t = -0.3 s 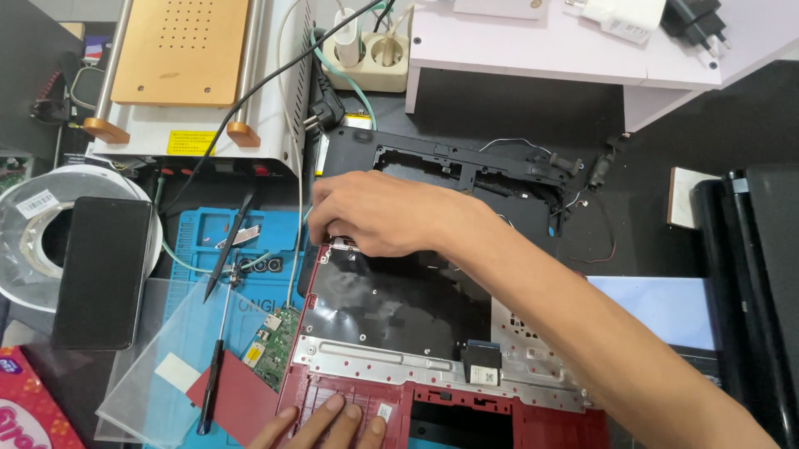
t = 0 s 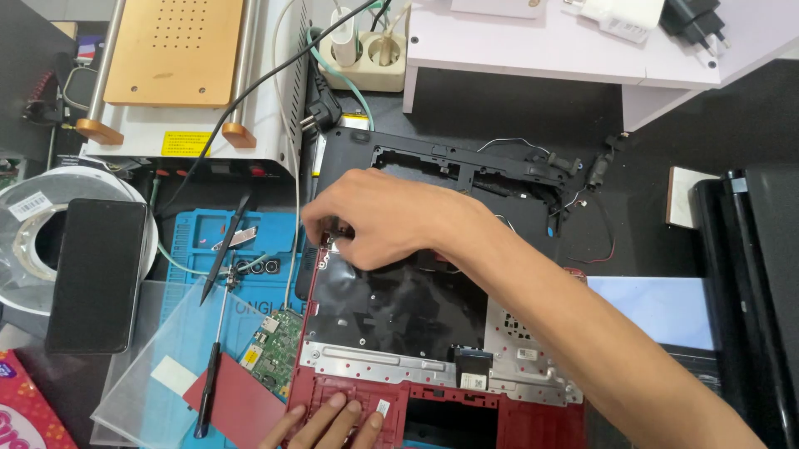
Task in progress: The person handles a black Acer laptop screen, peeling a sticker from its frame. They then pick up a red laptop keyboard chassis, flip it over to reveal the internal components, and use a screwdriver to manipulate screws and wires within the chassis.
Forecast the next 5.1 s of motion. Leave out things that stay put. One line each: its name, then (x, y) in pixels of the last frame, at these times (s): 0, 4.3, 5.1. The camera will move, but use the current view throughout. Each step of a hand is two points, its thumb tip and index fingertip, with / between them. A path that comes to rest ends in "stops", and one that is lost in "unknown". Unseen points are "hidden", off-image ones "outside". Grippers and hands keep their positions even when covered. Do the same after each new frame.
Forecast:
red laptop keyboard chassis: (437, 364) (459, 343) (462, 346)
left hand: (368, 439)/(372, 416) (399, 424)/(408, 401) (318, 286)/(315, 266)
right hand: (344, 247)/(323, 244) (340, 330)/(322, 278) (352, 328)/(331, 278)

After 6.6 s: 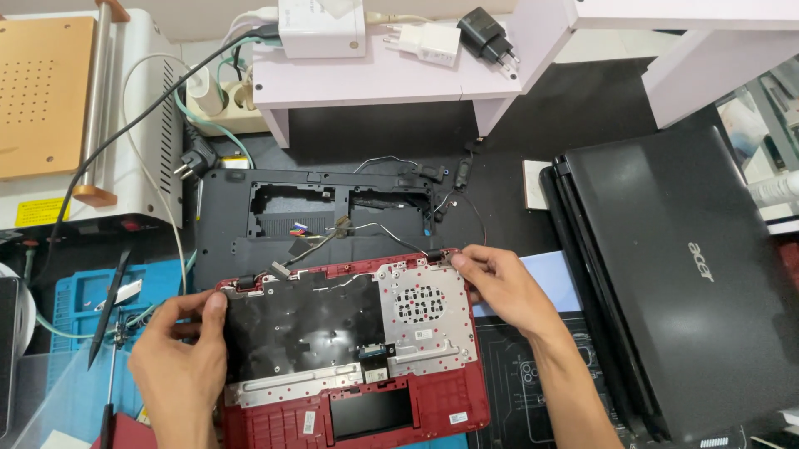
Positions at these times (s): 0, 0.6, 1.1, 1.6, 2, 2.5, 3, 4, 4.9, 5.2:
red laptop keyboard chassis: (350, 357) (352, 356) (358, 355) (359, 349) (360, 349) (365, 350) (365, 352) (364, 342) (358, 342) (355, 346)
left hand: (218, 297)/(207, 299) (219, 296)/(206, 286) (226, 297)/(221, 289) (223, 299)/(220, 288) (211, 305)/(219, 287) (201, 311)/(220, 282) (369, 239)/(373, 223) (448, 257)/(444, 238) (445, 257)/(443, 233) (441, 263)/(437, 238)
right hand: (455, 260)/(445, 273) (472, 433)/(490, 365) (474, 435)/(491, 373) (488, 426)/(488, 367) (491, 414)/(499, 358) (498, 398)/(507, 351) (496, 402)/(509, 353) (489, 404)/(507, 351) (495, 418)/(482, 363) (484, 307)/(474, 285)

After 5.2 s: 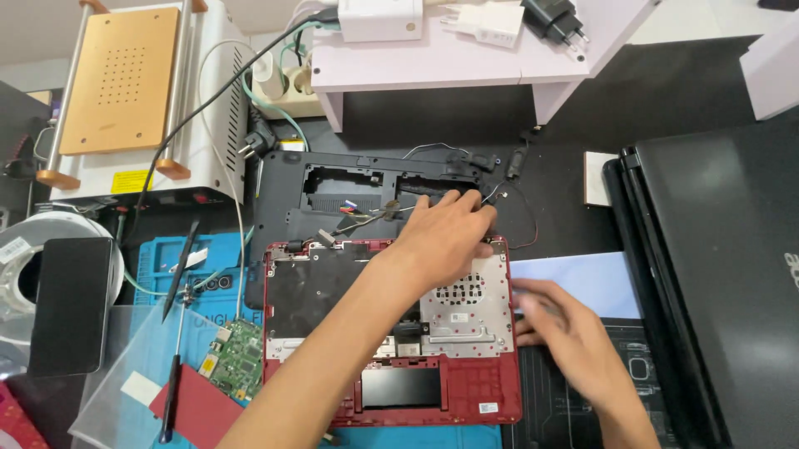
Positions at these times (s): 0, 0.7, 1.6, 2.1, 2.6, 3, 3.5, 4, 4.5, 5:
black-handled screwdriver: (176, 360) (176, 360) (176, 360) (176, 360) (176, 360) (176, 360) (176, 360) (176, 360) (174, 355) (257, 310)
left hand: (482, 256)/(480, 230) (328, 220)/(317, 212) (272, 263)/(263, 258) (276, 265)/(267, 256) (272, 273)/(264, 264) (275, 273)/(264, 262) (267, 274)/(258, 264) (272, 276)/(251, 257) (180, 372)/(167, 370) (242, 310)/(238, 297)
right hand: (525, 305)/(516, 283) (494, 252)/(486, 274) (495, 252)/(486, 274) (497, 250)/(495, 270) (493, 255)/(490, 273) (493, 265)/(487, 278) (492, 259)/(488, 256) (498, 260)/(518, 228) (418, 314)/(405, 266) (426, 312)/(423, 262)

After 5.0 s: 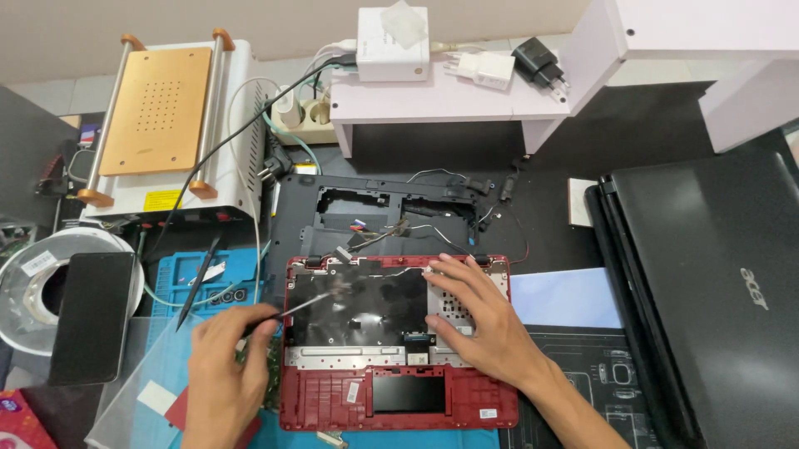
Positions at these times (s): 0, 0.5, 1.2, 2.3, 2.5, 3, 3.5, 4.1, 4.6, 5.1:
black-handled screwdriver: (275, 318) (374, 264) (377, 266) (379, 261) (227, 281) (229, 295) (372, 276) (367, 278) (378, 277) (356, 281)
left hand: (261, 318)/(257, 306) (367, 264)/(364, 253) (373, 271)/(373, 258) (387, 276)/(376, 271) (242, 281)/(242, 277) (221, 286)/(231, 274) (370, 281)/(367, 272) (365, 279)/(357, 275) (374, 276)/(370, 275) (352, 282)/(350, 277)
right hand: (429, 320)/(426, 274) (447, 301)/(446, 283) (438, 298)/(433, 289) (451, 291)/(450, 283) (455, 287)/(452, 280) (451, 292)/(448, 281) (446, 311)/(442, 289) (455, 300)/(453, 289) (457, 302)/(458, 288) (462, 300)/(463, 288)

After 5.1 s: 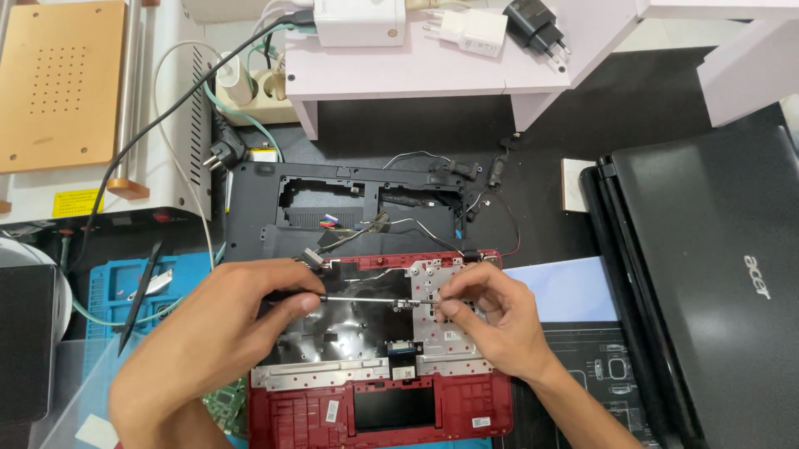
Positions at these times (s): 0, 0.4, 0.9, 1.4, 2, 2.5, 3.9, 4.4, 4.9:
black-handled screwdriver: (323, 298) (326, 297) (321, 297) (324, 298) (325, 305) (271, 358) (165, 294) hidden hidden
left hand: (319, 301)/(317, 292) (316, 301)/(318, 287) (313, 296)/(317, 288) (316, 298)/(317, 288) (314, 316)/(312, 302) (238, 396)/(250, 355) (128, 329)/(132, 315) (160, 350)/(153, 330) (140, 335)/(130, 287)
right hand: (446, 308)/(448, 295) (451, 298)/(443, 299) (441, 306)/(431, 283) (441, 308)/(441, 293) (435, 309)/(435, 297) (391, 331)/(393, 285) (282, 323)/(256, 281) stops

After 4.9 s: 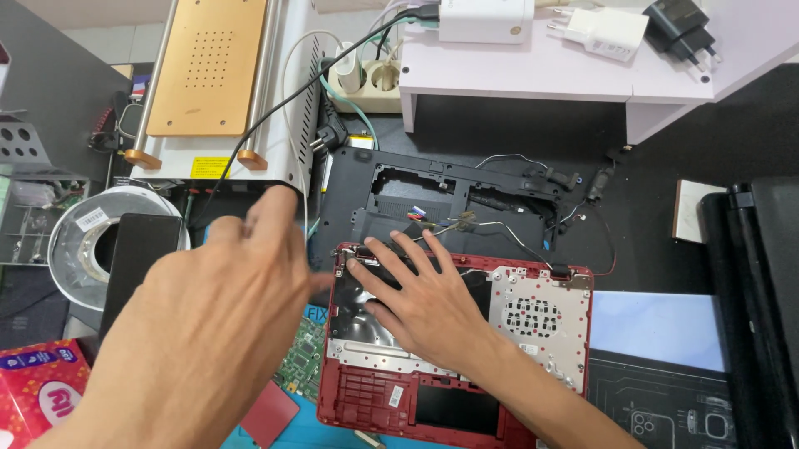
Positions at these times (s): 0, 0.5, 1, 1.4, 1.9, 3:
left hand: (266, 294)/(263, 250) (303, 302)/(283, 287) (267, 291)/(251, 284) (320, 283)/(257, 273) (277, 282)/(259, 282) (243, 314)/(229, 304)
right hand: (370, 309)/(355, 262) (369, 309)/(357, 266) (368, 310)/(356, 258) (370, 310)/(353, 265) (375, 309)/(359, 262) (415, 270)/(405, 256)

